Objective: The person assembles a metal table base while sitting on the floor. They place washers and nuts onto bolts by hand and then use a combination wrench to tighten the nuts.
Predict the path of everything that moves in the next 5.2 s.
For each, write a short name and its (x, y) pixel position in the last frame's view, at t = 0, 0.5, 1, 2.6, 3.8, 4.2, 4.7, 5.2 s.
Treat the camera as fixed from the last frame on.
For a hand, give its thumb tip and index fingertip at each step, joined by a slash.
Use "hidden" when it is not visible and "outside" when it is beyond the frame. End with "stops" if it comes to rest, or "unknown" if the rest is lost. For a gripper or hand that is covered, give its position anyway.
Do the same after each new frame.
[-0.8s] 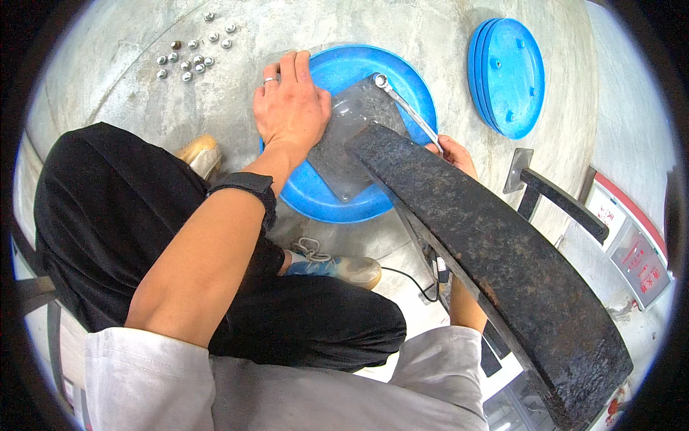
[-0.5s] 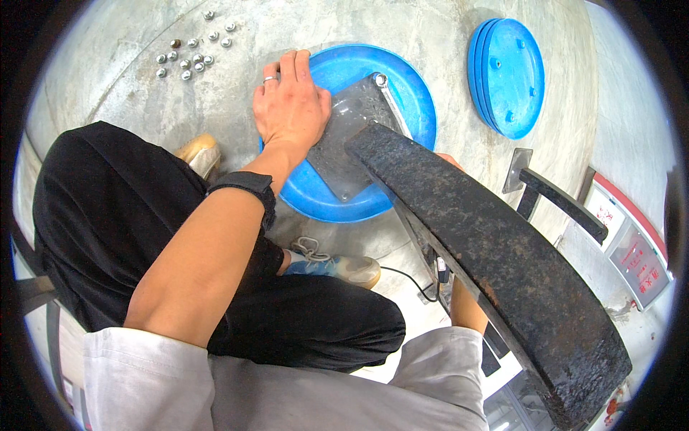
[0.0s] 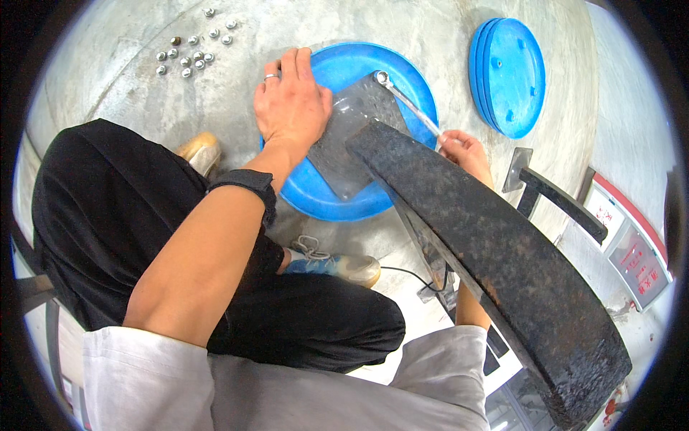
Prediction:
silver combination wrench: (415, 110) (430, 58) (422, 38) (381, 73) (445, 414) outside (346, 388) (324, 345)
small silver bolt: (382, 78) (379, 77) (379, 78) (380, 79) (430, 412) outside (306, 389) (285, 333)
left hand: (314, 86)/(306, 52) (313, 87)/(305, 52) (313, 87)/(304, 53) (315, 87)/(306, 53) (404, 412)/(414, 398) outside (293, 387)/(291, 382) (280, 335)/(278, 325)
right hand: (441, 139)/(439, 141) (462, 45)/(448, 40) (395, 58)/(405, 57) (385, 87)/(385, 72) (427, 410)/(437, 397) outside/(374, 425) (309, 383)/(325, 369) (294, 332)/(295, 322)

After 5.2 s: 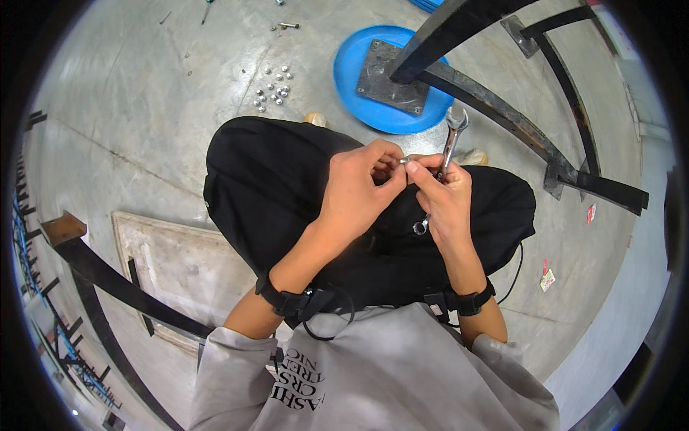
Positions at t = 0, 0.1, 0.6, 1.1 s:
silver combination wrench: (442, 171) (432, 165) (423, 164) (438, 164)
left hand: (404, 170)/(398, 163) (393, 168)/(388, 159) (243, 75)/(235, 74) (260, 93)/(249, 97)
right hand: (413, 165)/(412, 165) (402, 162)/(401, 162) (418, 153)/(408, 161) (461, 162)/(455, 164)

